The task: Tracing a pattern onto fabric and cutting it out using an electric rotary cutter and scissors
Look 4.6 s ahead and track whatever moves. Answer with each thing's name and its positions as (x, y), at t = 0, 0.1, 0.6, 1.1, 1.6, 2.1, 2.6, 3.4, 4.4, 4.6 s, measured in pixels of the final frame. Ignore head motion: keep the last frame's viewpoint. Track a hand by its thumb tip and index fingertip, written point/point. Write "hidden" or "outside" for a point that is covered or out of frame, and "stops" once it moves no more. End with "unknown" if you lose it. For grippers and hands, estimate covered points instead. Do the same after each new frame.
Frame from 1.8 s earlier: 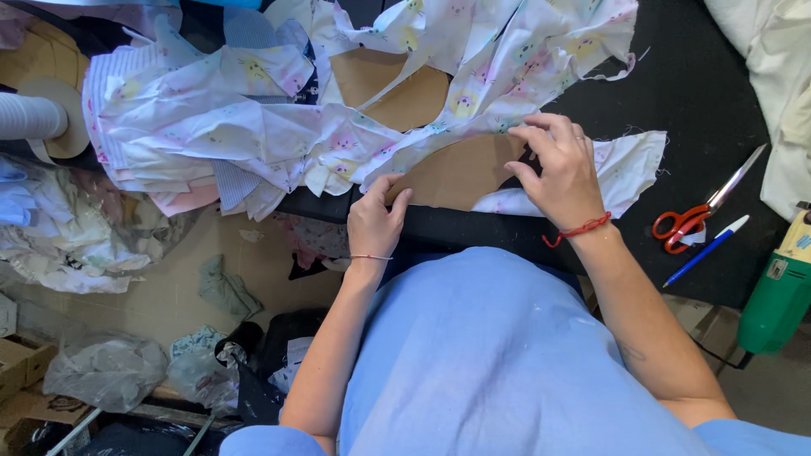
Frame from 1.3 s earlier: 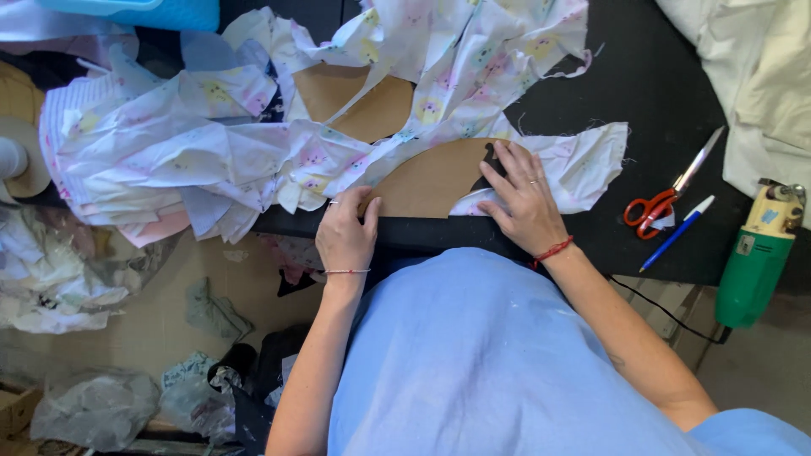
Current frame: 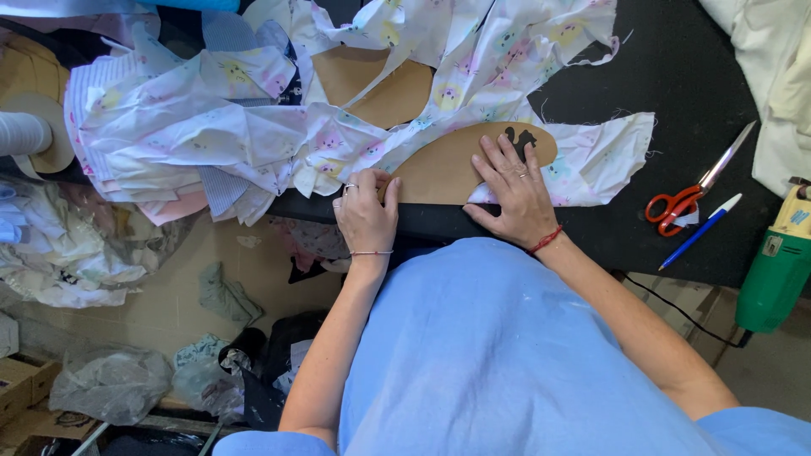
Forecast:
left hand: (399, 181)/(384, 181) (397, 180)/(384, 182) (398, 182)/(383, 182) (454, 210)/(457, 203) (451, 201)/(466, 188) (446, 202)/(464, 188) (444, 201)/(465, 187) (427, 194)/(438, 180) (464, 183)/(496, 147) (461, 185)/(497, 145)
right hand: (460, 204)/(469, 155) (454, 210)/(468, 156) (460, 207)/(470, 154) (465, 210)/(468, 166) (470, 205)/(471, 167) (487, 202)/(498, 156) (488, 199)/(499, 157) (488, 198)/(497, 159) (703, 170)/(708, 192) (711, 164)/(739, 168)

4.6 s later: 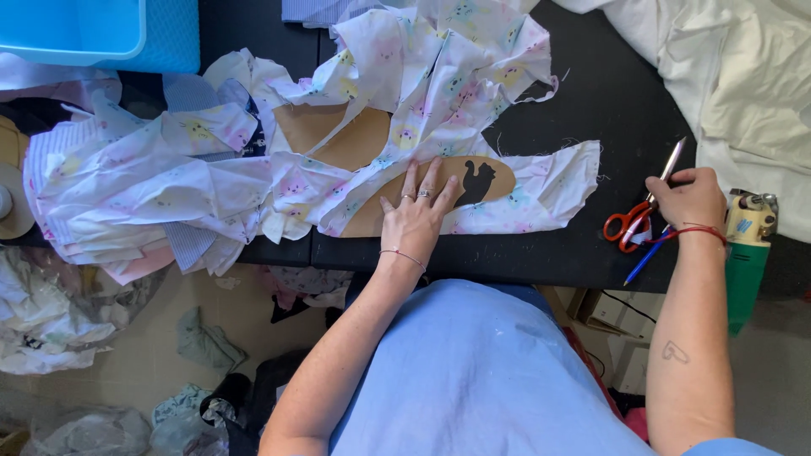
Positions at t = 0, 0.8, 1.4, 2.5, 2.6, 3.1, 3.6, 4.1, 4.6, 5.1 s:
white fabric with pastel print: (440, 118) (432, 108) (437, 102) (442, 125) stops
blue and white pen: (649, 256) (649, 256) (649, 256) (642, 204) (479, 207) (362, 212) (458, 155) (533, 164) (541, 222) (485, 229)
left hand: (423, 217)/(453, 177) (428, 214)/(442, 189) (420, 214)/(448, 177) (420, 220)/(436, 194) (424, 225)/(439, 194) (426, 221)/(429, 202) (424, 221)/(439, 194) (432, 208)/(465, 179) (448, 205)/(488, 175) (457, 187)/(484, 177)
right hand: (651, 180)/(676, 182) (454, 187)/(456, 191) (492, 174)/(485, 142) (584, 205)/(588, 201) (440, 209)/(437, 196) (351, 223)/(348, 215) (434, 163)/(434, 151) (502, 164)/(506, 153) (522, 205)/(525, 199) (458, 233)/(460, 225)

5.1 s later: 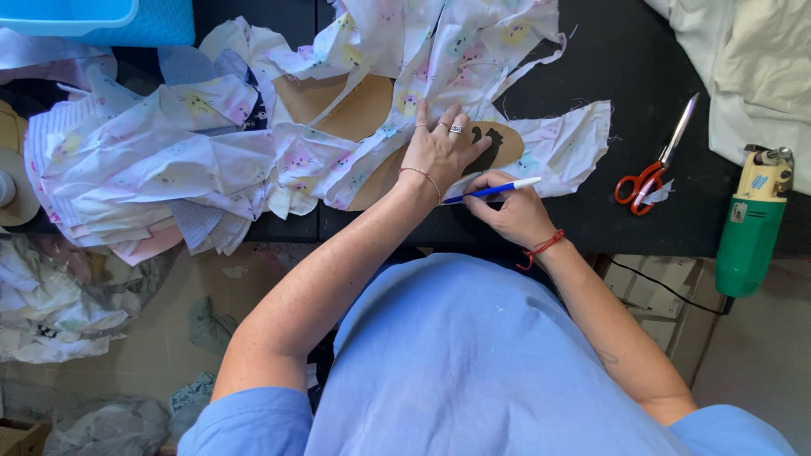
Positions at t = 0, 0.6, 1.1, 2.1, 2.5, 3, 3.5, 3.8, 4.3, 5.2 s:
brown cardboard pattern with cat cutout: (431, 160) (431, 160) (431, 160) (466, 83) (345, 10) (341, 26) stops
blue and white pen: (493, 191) (534, 147) (571, 116) (629, 141) stops
green electric rotary cutter: (753, 223) (753, 223) (753, 223) (758, 200) (741, 226) (497, 297) (462, 293) (453, 286) (434, 265) (459, 228)
left hand: (461, 153)/(489, 142) (465, 155)/(490, 140) (469, 162)/(501, 140) (401, 121)/(423, 87) (386, 76)/(393, 22) (429, 185)/(452, 151) (429, 197)/(446, 144) (428, 196)/(448, 140) (429, 194)/(448, 138) (428, 189)/(447, 133)
right hand: (465, 199)/(466, 190) (501, 158)/(504, 149) (538, 136)/(543, 131) (739, 198)/(801, 188) (723, 213)/(755, 217) (456, 291)/(484, 271) (432, 286)/(463, 266) (421, 274)/(451, 263) (394, 225)/(421, 236) (446, 168)/(442, 193)

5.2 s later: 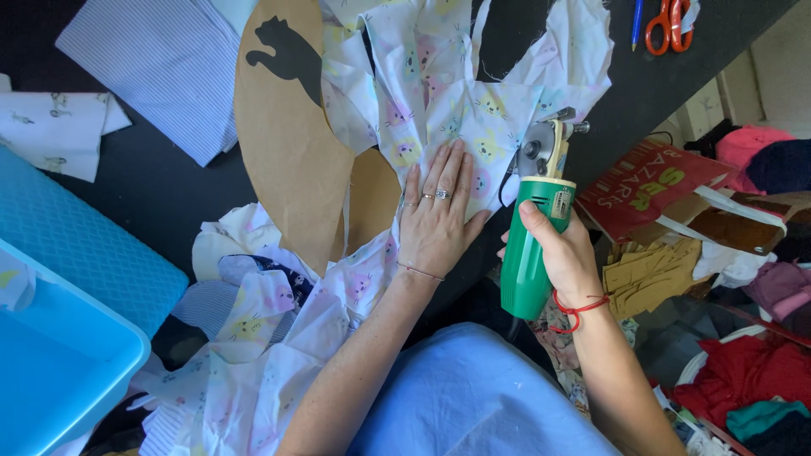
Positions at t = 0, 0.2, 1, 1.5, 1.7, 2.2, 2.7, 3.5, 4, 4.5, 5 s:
white fabric with pastel print: (450, 114) (450, 114) (447, 105) (439, 106) (436, 105) (434, 111) (433, 115) (432, 119) (419, 121) (413, 107) (400, 99)
green electric rotary cutter: (539, 215) (545, 202) (591, 169) (615, 149) (627, 135) (633, 127) (636, 93) (586, 39) (547, 44) (510, 70) (476, 108)
left hand: (486, 209)/(470, 154) (486, 209)/(471, 155) (488, 210)/(474, 157) (516, 161)/(522, 130) (544, 146)/(531, 106) (549, 148)/(537, 115) (551, 148)/(541, 116) (549, 154)/(538, 121) (547, 158)/(539, 130) stops
right hand: (515, 200)/(518, 215) (523, 187)/(524, 205) (540, 177)/(556, 171) (589, 165)/(598, 145) (602, 161)/(610, 136) (610, 155)/(615, 122) (619, 130)/(611, 89) (611, 78)/(564, 43) (584, 75)/(525, 50) (553, 87)/(507, 69) (519, 119)/(466, 107)

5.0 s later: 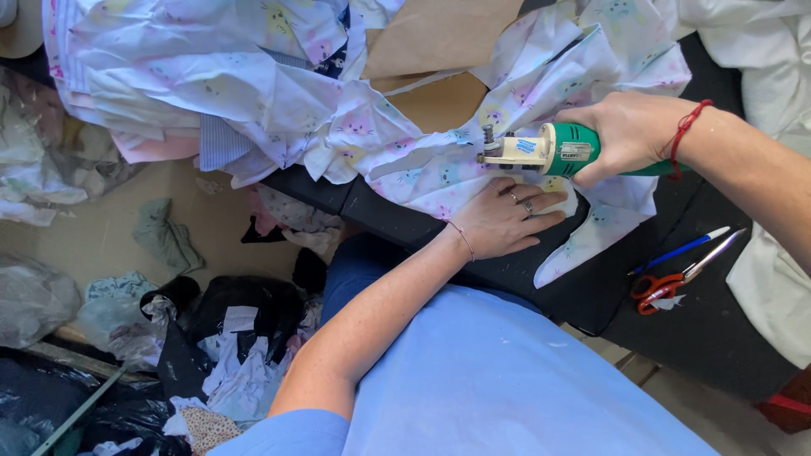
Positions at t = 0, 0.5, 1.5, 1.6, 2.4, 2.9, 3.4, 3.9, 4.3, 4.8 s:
white fabric with pastel print: (539, 95) (545, 78) (540, 67) (542, 67) (541, 115) (515, 136) (496, 141) (494, 146) (502, 145) (505, 142)
green electric rotary cutter: (570, 149) (542, 141) (527, 139) (538, 141) (503, 313) (353, 291) (336, 278) (338, 256) (354, 237) (381, 213)
curved pastel print fabric piece: hidden hidden hidden hidden (488, 193) (484, 179) (475, 176) (472, 183) (481, 183) (490, 182)
left hand: (537, 239)/(561, 215) (537, 238)/(558, 214) (419, 178)/(412, 188) (419, 177)/(418, 184) (429, 193)/(465, 166) (400, 158)/(429, 149) (379, 170)/(375, 173) (376, 183)/(375, 174) (377, 179)/(371, 170) (376, 176)/(369, 165)
right hand: (580, 184)/(564, 145) (558, 175)/(541, 136) (546, 172)/(538, 138) (559, 172)/(535, 132) (476, 325)/(496, 298) (316, 275)/(357, 281) (308, 261)/(341, 273) (317, 229)/(352, 252) (337, 208)/(361, 235) (365, 171)/(373, 204)

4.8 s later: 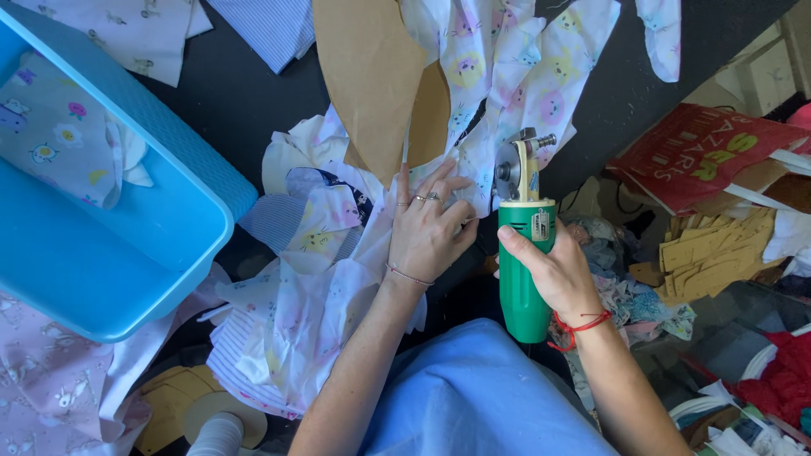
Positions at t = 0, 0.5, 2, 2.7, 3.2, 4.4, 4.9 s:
white fabric with pastel print: (501, 63) (499, 55) outside outside outside outside outside
green electric rotary cutter: (526, 234) (528, 194) (772, 50) (682, 39) (620, 58) (715, 10) outside
curved pastel print fabric piece: (545, 104) (553, 88) (522, 117) (561, 175) (555, 183) (354, 379) (314, 389)
left hand: (477, 216)/(465, 220) (470, 217)/(464, 218) (593, 160)/(583, 127) (582, 202)/(591, 194) (570, 200)/(582, 190) (310, 396)/(303, 370) (445, 167)/(435, 178)
right hand: (484, 233)/(506, 233) (488, 178)/(504, 200) (767, 87)/(728, 38) (715, 75)/(663, 44) (655, 79)/(613, 59) (711, 56)/(675, 28) outside

